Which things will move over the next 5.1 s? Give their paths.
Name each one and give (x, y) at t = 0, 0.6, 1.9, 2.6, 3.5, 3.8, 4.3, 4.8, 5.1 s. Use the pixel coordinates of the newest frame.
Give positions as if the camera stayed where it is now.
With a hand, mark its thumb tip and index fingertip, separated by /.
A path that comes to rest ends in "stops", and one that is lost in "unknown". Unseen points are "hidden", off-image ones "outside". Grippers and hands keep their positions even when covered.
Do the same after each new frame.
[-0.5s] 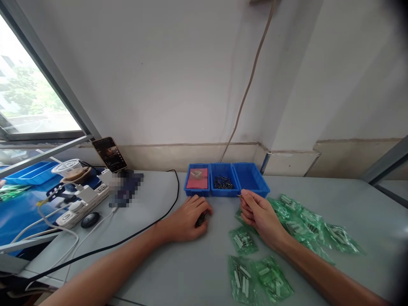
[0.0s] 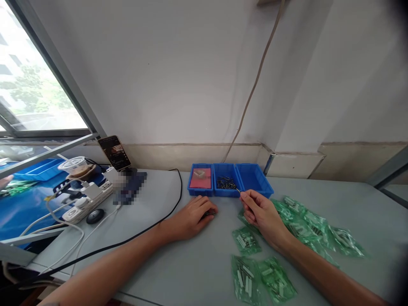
thin metal pin: (238, 191) (240, 192) (231, 201) (242, 200) hidden hidden hidden hidden hidden
left hand: (213, 217)/(216, 216) (213, 216)/(211, 215) (214, 218)/(215, 212) (216, 219)/(201, 209) (210, 214)/(206, 211) (210, 214)/(206, 213) stops
right hand: (241, 192)/(246, 205) (240, 189)/(237, 192) (236, 201)/(239, 207) (237, 200)/(234, 202) (237, 199)/(235, 201) (237, 198)/(235, 201) (239, 198)/(235, 201) (244, 196)/(237, 198) (237, 200)/(234, 198)

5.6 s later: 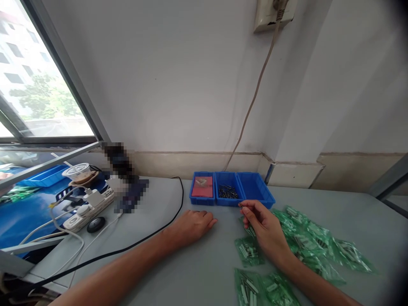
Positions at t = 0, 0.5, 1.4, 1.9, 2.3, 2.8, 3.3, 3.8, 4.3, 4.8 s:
thin metal pin: (241, 207) (240, 206) (231, 213) (239, 200) (235, 202) (227, 216) (219, 232) (222, 226) (224, 219) hidden
left hand: (215, 221)/(206, 224) (214, 219)/(206, 222) (212, 216)/(205, 222) (212, 216)/(205, 221) (214, 221)/(207, 223) (219, 231)/(209, 228) (222, 237)/(214, 233) (225, 237)/(215, 233) (221, 231)/(212, 232) (216, 226)/(216, 228)
right hand: (243, 205)/(239, 205) (241, 206)/(240, 209) (235, 214)/(235, 217) (242, 201)/(245, 214) (236, 204)/(232, 203) (225, 228)/(221, 232) (222, 233)/(222, 239) (221, 228)/(225, 238) (231, 215)/(231, 221) (240, 207)/(239, 213)

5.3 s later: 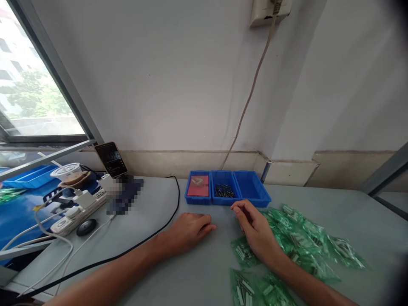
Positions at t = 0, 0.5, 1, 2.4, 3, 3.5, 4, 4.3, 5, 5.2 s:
right hand: (235, 207)/(232, 212) (235, 207)/(232, 212) (235, 207)/(231, 204) (238, 204)/(240, 208) (240, 204)/(235, 204) (242, 204)/(241, 207) (240, 205)/(241, 209) (240, 205)/(241, 209) (240, 206)/(238, 210) (239, 206)/(237, 209)

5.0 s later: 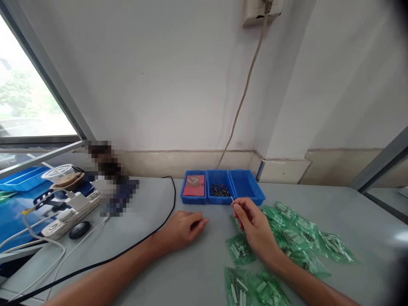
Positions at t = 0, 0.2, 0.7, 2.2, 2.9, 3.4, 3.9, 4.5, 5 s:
left hand: (205, 221)/(195, 229) (204, 220)/(194, 229) (204, 219)/(194, 228) (205, 219)/(193, 228) (206, 222)/(194, 230) (207, 225)/(199, 230) (207, 227)/(201, 229) (202, 227)/(202, 229) (205, 223)/(208, 223)
right hand: (234, 204)/(233, 208) (234, 204)/(232, 208) (236, 203)/(232, 205) (233, 204)/(229, 206) (233, 202)/(228, 209) (232, 199)/(236, 214) (230, 201)/(225, 197) (223, 213)/(218, 218) (220, 217)/(217, 221)

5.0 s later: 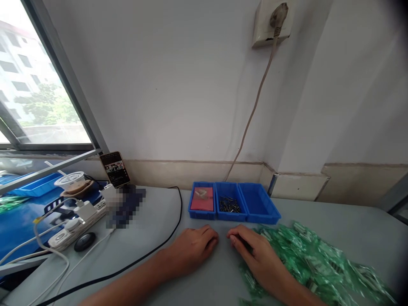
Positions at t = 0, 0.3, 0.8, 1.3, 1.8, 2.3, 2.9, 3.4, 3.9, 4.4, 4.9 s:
thin metal pin: hidden hidden hidden (223, 248) (230, 231) (234, 223) stops
left hand: (215, 242)/(217, 242) (213, 240)/(220, 240) (218, 246)/(215, 246) (223, 254)/(218, 251) (218, 246)/(209, 248) (215, 241)/(204, 249) (207, 223)/(196, 238) (198, 211)/(190, 228) (211, 234)/(200, 242) (210, 231)/(199, 240) (208, 226)/(196, 239)
right hand: (232, 236)/(228, 241) (231, 238)/(227, 243) (228, 245)/(225, 249) (225, 249)/(225, 257) (239, 230)/(242, 247) (243, 229)/(243, 239) (244, 227)/(246, 242) (244, 227)/(243, 236) (243, 229)/(242, 237) (242, 229)/(240, 236) (245, 227)/(243, 240)

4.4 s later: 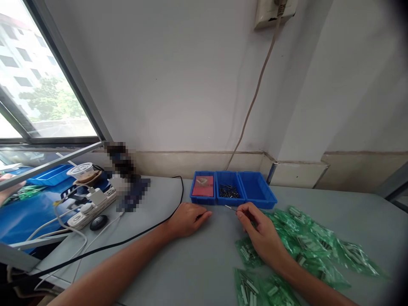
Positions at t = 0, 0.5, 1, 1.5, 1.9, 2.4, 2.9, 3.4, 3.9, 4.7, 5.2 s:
thin metal pin: (231, 208) (231, 208) (232, 209) (234, 208) (234, 210) (238, 210) (242, 200) (243, 202) (236, 205) hidden hidden
bunch of dark metal pins: hidden hidden (197, 216) (196, 214) (198, 214) (198, 214) (198, 214) (199, 215) (200, 216) (209, 221) (207, 215)
left hand: (210, 214)/(200, 222) (208, 210)/(197, 221) (208, 211)/(196, 223) (207, 210)/(193, 220) (208, 212)/(195, 220) (209, 212)/(196, 220) (209, 213)/(196, 221) (210, 213)/(199, 221) (211, 218)/(201, 220) (214, 216)/(210, 218) (214, 217)/(214, 218)
right hand: (239, 211)/(238, 218) (242, 210)/(240, 221) (241, 210)/(240, 219) (242, 209)/(241, 217) (243, 208)/(241, 220) (245, 203)/(240, 210) (246, 204)/(249, 209) (246, 202)/(240, 204) (238, 209)/(240, 215) (225, 223)/(223, 228) (223, 231)/(212, 227)

